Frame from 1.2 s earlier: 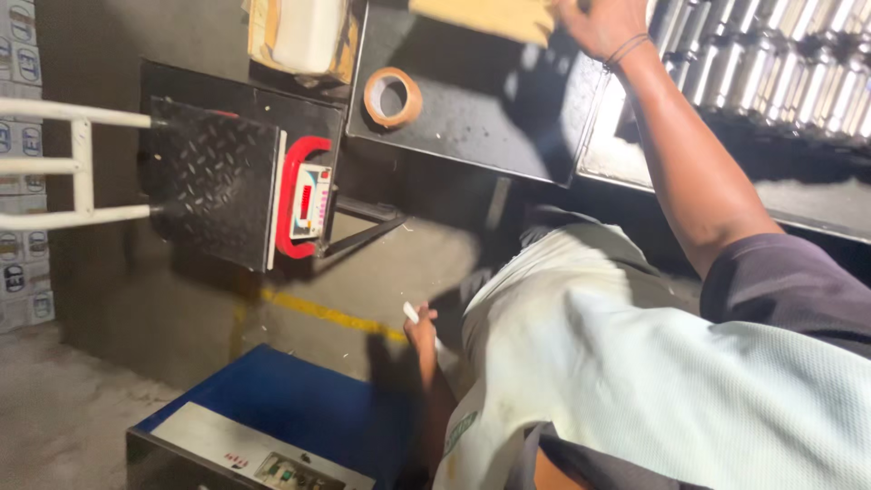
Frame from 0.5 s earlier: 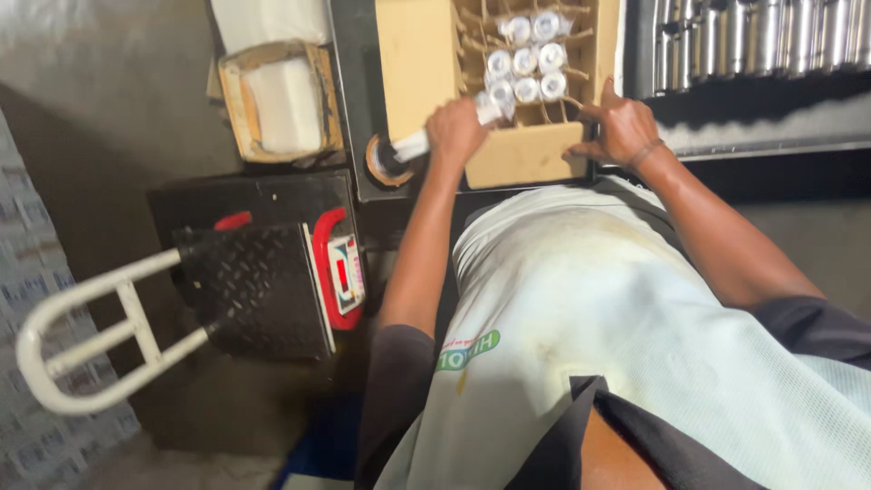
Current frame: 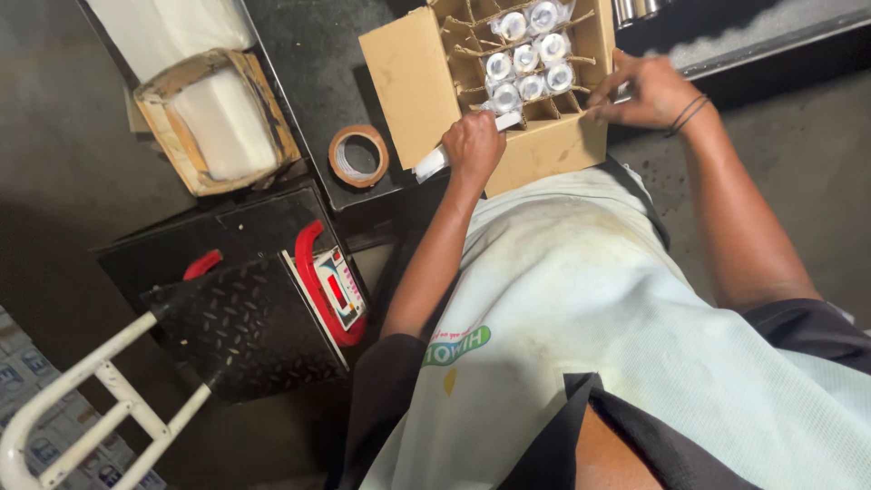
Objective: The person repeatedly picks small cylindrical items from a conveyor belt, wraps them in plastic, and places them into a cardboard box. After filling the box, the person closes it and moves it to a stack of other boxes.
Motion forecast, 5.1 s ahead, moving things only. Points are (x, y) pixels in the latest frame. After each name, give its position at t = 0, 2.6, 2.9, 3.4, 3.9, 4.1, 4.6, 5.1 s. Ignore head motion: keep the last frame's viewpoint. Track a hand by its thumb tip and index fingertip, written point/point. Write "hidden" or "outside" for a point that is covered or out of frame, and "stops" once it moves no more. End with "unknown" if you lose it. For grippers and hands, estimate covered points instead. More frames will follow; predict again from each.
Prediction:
cardboard box with dividers: (514, 75) (518, 51) (509, 74) stops
folded bundle of plastic bags: (465, 144) (417, 28) (484, 131) (508, 73) (496, 85) (498, 91) (453, 148) (475, 133)
steel cylinder: hidden hidden hidden hidden hidden (600, 55) (567, 110) (510, 117)
clear plastic bag: hidden hidden hidden (527, 77) (534, 75) (536, 75) (538, 107) (510, 114)
left hand: (495, 125)/(488, 126) (449, 25)/(430, 10) (494, 103)/(500, 88) (527, 77)/(517, 71) (517, 85)/(507, 92) (520, 84)/(513, 77) (464, 106)/(468, 107) (475, 109)/(476, 86)
right hand: (592, 112)/(597, 91) outside (548, 50)/(552, 26) (553, 92)/(553, 59) unknown

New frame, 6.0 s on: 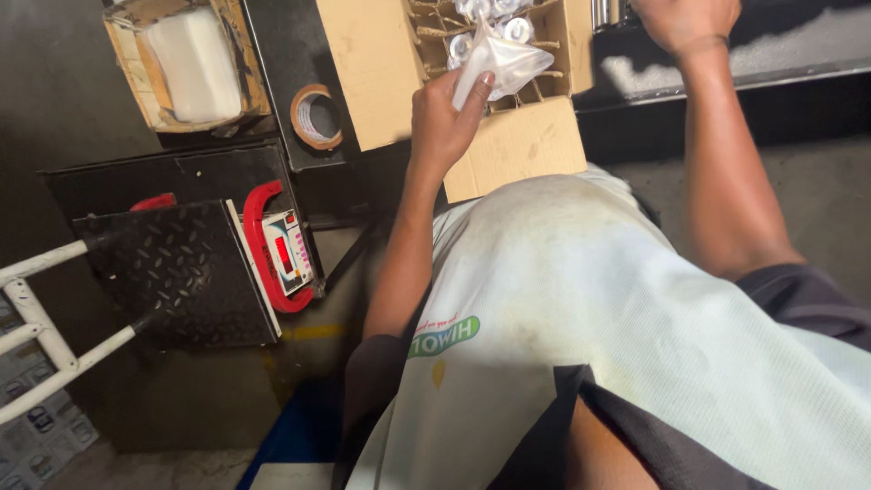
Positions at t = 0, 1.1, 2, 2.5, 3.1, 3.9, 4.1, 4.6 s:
folded bundle of plastic bags: (470, 76) (451, 125) (465, 71) (440, 118) (451, 112) (452, 64) (455, 58) (432, 134)
steel cylinder: hidden (477, 105) hidden hidden hidden hidden hidden (447, 78)
steel cylinder: hidden hidden hidden (513, 85) (485, 89) stops
steel cylinder: hidden hidden hidden hidden hidden hidden (558, 24) (517, 43)
clear plastic bag: (510, 63) (479, 103) hidden hidden hidden hidden hidden hidden
clear plastic bag: hidden hidden (472, 32) (490, 82) (485, 89) hidden hidden hidden
clear plastic bag: hidden hidden hidden hidden hidden (495, 50) (493, 39) (489, 31)
left hand: (488, 76)/(483, 76) (437, 100)/(447, 81) (483, 63)/(472, 72) (424, 73)/(434, 80) (442, 86)/(451, 66) (470, 56)/(463, 64) (478, 50)/(473, 52) (417, 79)/(432, 87)
right hand: outside (485, 109)/(476, 78) outside (510, 65)/(492, 70) (476, 86)/(479, 66) outside (576, 26)/(568, 7) (490, 11)/(474, 12)

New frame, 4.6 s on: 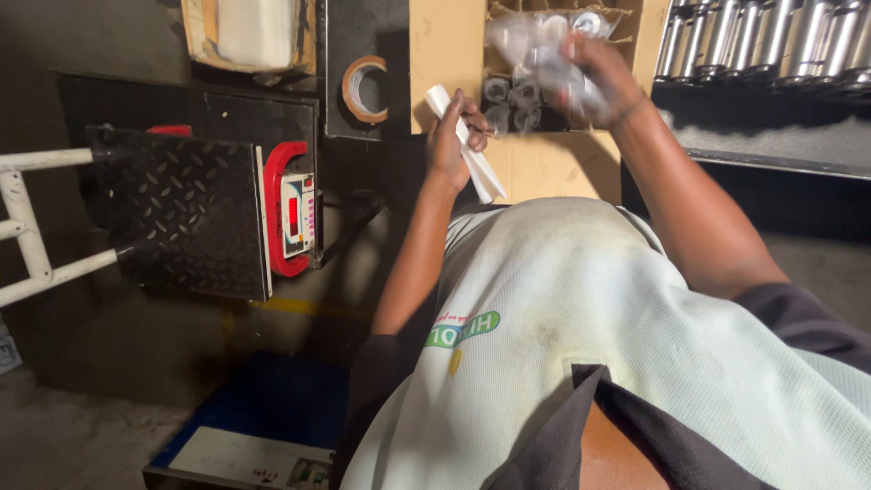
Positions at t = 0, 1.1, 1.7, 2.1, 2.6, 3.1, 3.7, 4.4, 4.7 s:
folded bundle of plastic bags: (464, 143) (510, 78) (552, 128) (510, 32) (529, 114) (499, 106) (529, 119) (488, 150) (468, 132)
steel cylinder: (569, 79) hidden (508, 69) stops
steel cylinder: hidden hidden (601, 83) (540, 125) (551, 140) (536, 133) (564, 111) (549, 126) (553, 129)
clear plastic bag: hidden (501, 61) (539, 79) (526, 154) (533, 166) (512, 163) (557, 110) (546, 126) hidden
left hand: (465, 87)/(476, 99) (540, 90)/(522, 94) (545, 122)/(560, 96) (539, 46)/(547, 64) (540, 130)/(532, 100) (549, 99)/(514, 92) (559, 113)/(554, 107) (497, 124)/(510, 114) (489, 108)/(487, 106)
right hand: (551, 43)/(535, 40) (695, 94)/(730, 63) (608, 98)/(590, 102) (546, 137)/(545, 100) (541, 122)/(546, 121) (549, 143)/(552, 133) (573, 113)/(571, 99) (544, 134)/(561, 100) (564, 125)/(584, 102)

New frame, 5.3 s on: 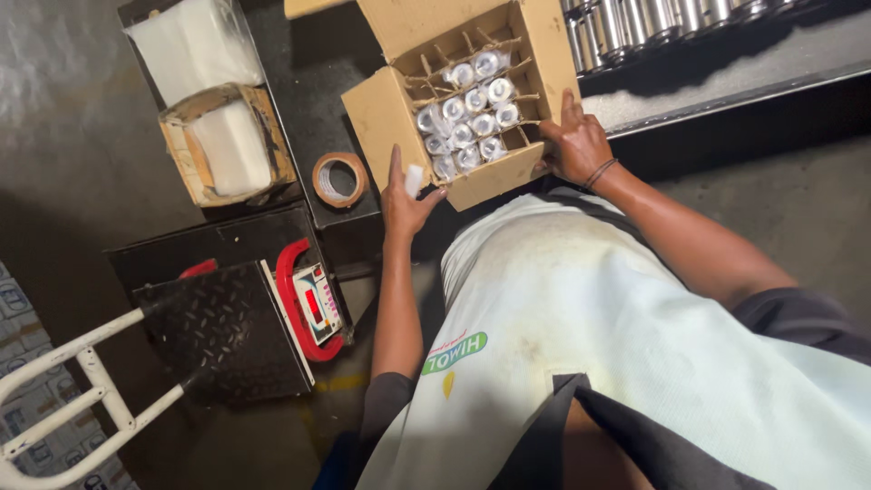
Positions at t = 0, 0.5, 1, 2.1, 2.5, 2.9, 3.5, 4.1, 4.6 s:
cardboard box with dividers: (470, 102) (488, 103) stops
folded bundle of plastic bags: (412, 181) (423, 172) (457, 183) (469, 131) (529, 160) (464, 162) (458, 187) (482, 122) (465, 123)
steel cylinder: hidden hidden hidden (641, 31) (543, 100) (522, 146) (478, 68) (470, 80) (470, 80)
clear plastic bag: hidden hidden hidden (508, 107) (484, 107) (507, 139) hidden hidden hidden
clear plastic bag: hidden hidden hidden hidden hidden hidden hidden (500, 125) (506, 105)
left hand: (445, 194)/(391, 145) (451, 188)/(408, 140) (454, 155)/(459, 142) (485, 122)/(483, 123) (513, 152)/(520, 137) (463, 125)/(469, 131) (450, 159)/(459, 148) (501, 119)/(499, 108) (487, 112)/(481, 123)
right hand: (544, 171)/(549, 129) (555, 168)/(563, 140) (555, 107)/(556, 106) (630, 38)/(660, 19) (571, 104)/(559, 123) (520, 124)/(504, 125) (473, 67)/(477, 46) (513, 141)/(504, 101) (638, 11)/outside

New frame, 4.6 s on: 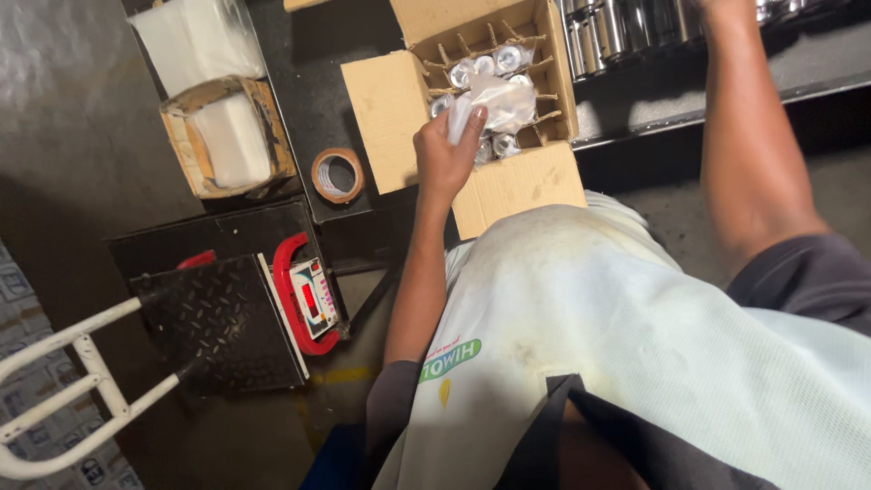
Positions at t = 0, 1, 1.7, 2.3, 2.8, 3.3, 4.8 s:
folded bundle of plastic bags: (459, 120) (451, 186) (486, 116) (474, 127) (453, 120) (477, 145) (478, 127)
steel cylinder: hidden hidden hidden hidden outside (515, 121) (437, 66)
clear plastic bag: (501, 103) (442, 76) hidden hidden hidden hidden hidden
clear plastic bag: hidden hidden (506, 125) (505, 123) (491, 71) (495, 131) hidden
left hand: (481, 110)/(475, 121) (440, 154)/(447, 139) (501, 115)/(507, 114) (491, 132)/(482, 121) (469, 103)/(457, 103) (505, 134)/(505, 131) (493, 125)/(487, 116)
right hand: (640, 11)/outside (437, 80)/(427, 58) (511, 144)/(502, 109) (530, 118)/(517, 69) (628, 6)/(620, 14) (512, 127)/(500, 100) (536, 109)/(539, 55)

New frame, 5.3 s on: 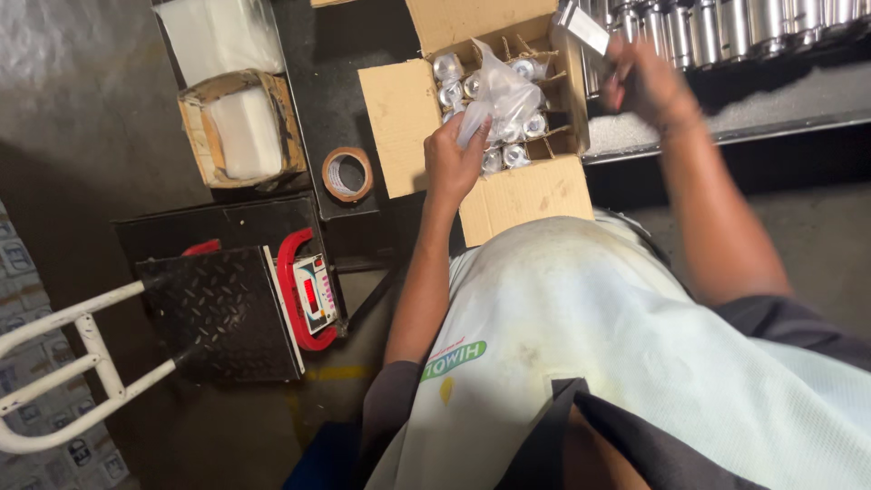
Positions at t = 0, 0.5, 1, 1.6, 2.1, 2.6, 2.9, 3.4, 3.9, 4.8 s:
folded bundle of plastic bags: (471, 127) (459, 168) (459, 177) hidden hidden hidden hidden hidden hidden hidden
steel cylinder: (588, 30) (514, 149) (469, 58) stops
steel cylinder: hidden hidden hidden hidden (651, 45) (538, 130) (497, 54) (503, 42) stops
clear plastic bag: (506, 93) (500, 150) hidden hidden hidden hidden hidden hidden hidden hidden
clear plastic bag: hidden hidden hidden (527, 178) (523, 132) (517, 133) (497, 54) (503, 42) stops
left hand: (488, 119)/(483, 120) (447, 128)/(460, 139) (461, 143)/(463, 137) (509, 141)/(502, 160) (507, 123)/(496, 143) (462, 127)/(475, 145) (466, 152)/(477, 169) (391, 161)/(406, 172) (270, 127)/(259, 123) (277, 137)/(271, 140)
right hand: (615, 42)/(609, 45) (516, 151)/(508, 126) (492, 83)/(502, 27) (541, 145)/(562, 90) (674, 62)/(666, 79) (537, 131)/(535, 111) (513, 63)/(525, 5) (570, 39)/(565, 28) (585, 92)/(580, 68) (597, 125)/(595, 103)

